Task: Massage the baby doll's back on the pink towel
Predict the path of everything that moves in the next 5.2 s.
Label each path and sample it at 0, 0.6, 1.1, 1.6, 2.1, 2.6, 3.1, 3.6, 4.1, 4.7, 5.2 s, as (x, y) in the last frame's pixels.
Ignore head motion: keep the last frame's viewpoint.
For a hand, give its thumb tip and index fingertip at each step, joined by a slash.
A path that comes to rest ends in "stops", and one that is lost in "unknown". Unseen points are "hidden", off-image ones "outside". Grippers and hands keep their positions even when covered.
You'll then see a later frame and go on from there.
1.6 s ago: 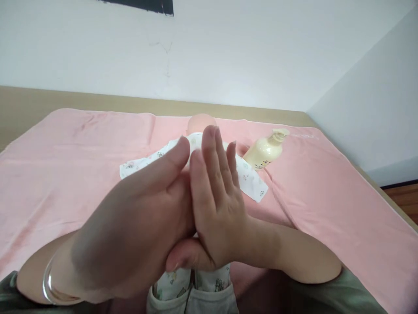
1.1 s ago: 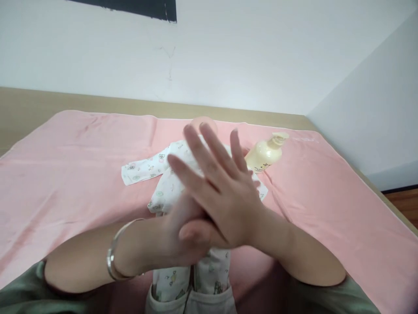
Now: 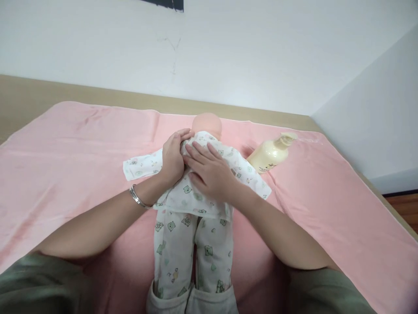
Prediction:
left hand: (177, 131)/(190, 131) (178, 129)/(186, 133) (187, 136)/(193, 133) (181, 134)/(191, 133) (196, 147)/(196, 134) (197, 143)/(194, 143) unknown
right hand: (191, 169)/(182, 154) (184, 182)/(178, 163) (198, 160)/(203, 142) (201, 154)/(208, 136) (212, 142)/(216, 133) (206, 153)/(211, 146) (202, 157)/(211, 144) (199, 164)/(208, 146) (208, 150)/(215, 142) (208, 146)/(213, 146) (207, 148)/(213, 149)

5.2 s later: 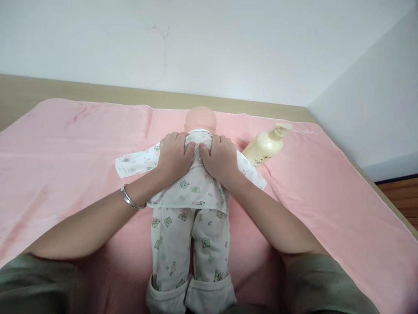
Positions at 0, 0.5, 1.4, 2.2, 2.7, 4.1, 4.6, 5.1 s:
left hand: (190, 141)/(190, 139) (193, 145)/(195, 136) (190, 140)/(190, 136) (198, 154)/(193, 137) unknown
right hand: (201, 143)/(208, 143) (203, 144)/(209, 136) (192, 159)/(201, 142) (206, 139)/(209, 138) (195, 149)/(204, 138) (203, 140)/(211, 133) (203, 143)/(210, 133) (194, 162)/(201, 142)

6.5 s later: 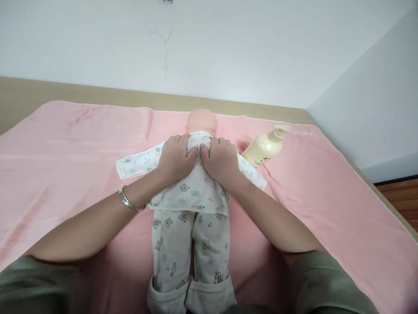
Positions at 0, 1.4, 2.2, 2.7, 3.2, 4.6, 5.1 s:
left hand: (194, 144)/(190, 136) (164, 129)/(174, 117) (175, 123)/(187, 123) (236, 93)/(260, 105) unknown
right hand: (203, 144)/(209, 146) (185, 156)/(181, 138) (185, 165)/(180, 150) (279, 93)/(277, 87) (252, 113)/(249, 125) (138, 236)/(135, 164) (165, 179)/(177, 119)

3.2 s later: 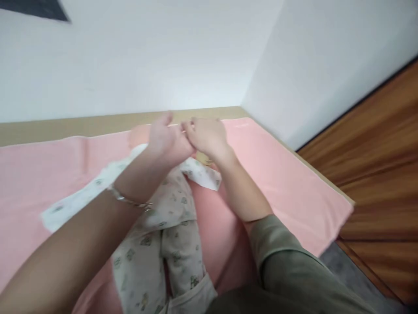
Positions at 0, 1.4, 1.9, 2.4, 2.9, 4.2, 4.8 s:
right hand: (185, 121)/(189, 131) (64, 289)/(42, 211) (98, 211)/(95, 147) (97, 213)/(71, 159) (123, 186)/(113, 173) (145, 161)/(148, 144) (147, 161)/(149, 145)

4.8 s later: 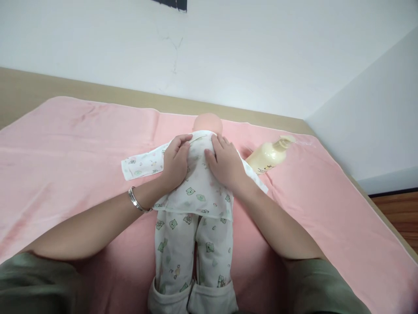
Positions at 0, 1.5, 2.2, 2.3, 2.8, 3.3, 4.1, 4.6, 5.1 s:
left hand: (186, 142)/(193, 138) (202, 153)/(200, 142) (202, 153)/(201, 147) (201, 148)/(198, 150) (203, 155)/(197, 140) (198, 143)/(195, 146) (200, 151)/(194, 141) (198, 146)/(196, 147) (197, 144)/(196, 147)
right hand: (206, 150)/(210, 135) (209, 143)/(212, 148) (208, 145)/(212, 154) (207, 148)/(213, 151) (209, 142)/(213, 145) (207, 148)/(213, 147) stops

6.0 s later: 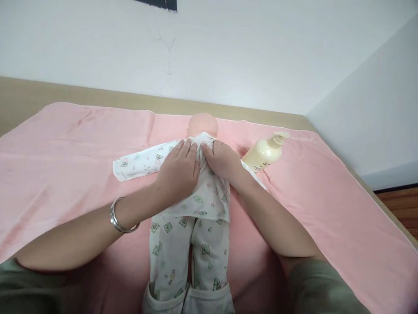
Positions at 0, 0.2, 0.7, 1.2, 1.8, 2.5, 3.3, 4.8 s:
left hand: (198, 157)/(195, 144) (191, 145)/(192, 149) (198, 156)/(196, 142) (191, 147)/(191, 140) (193, 150)/(194, 140) (198, 156)/(194, 141) (192, 145)/(191, 145) (190, 146)/(192, 151)
right hand: (202, 142)/(209, 147) (196, 154)/(207, 142) (204, 144)/(209, 142) (201, 150)/(209, 138) (204, 145)/(207, 142) (203, 144)/(209, 145) (202, 153)/(209, 144) (200, 162)/(202, 149)

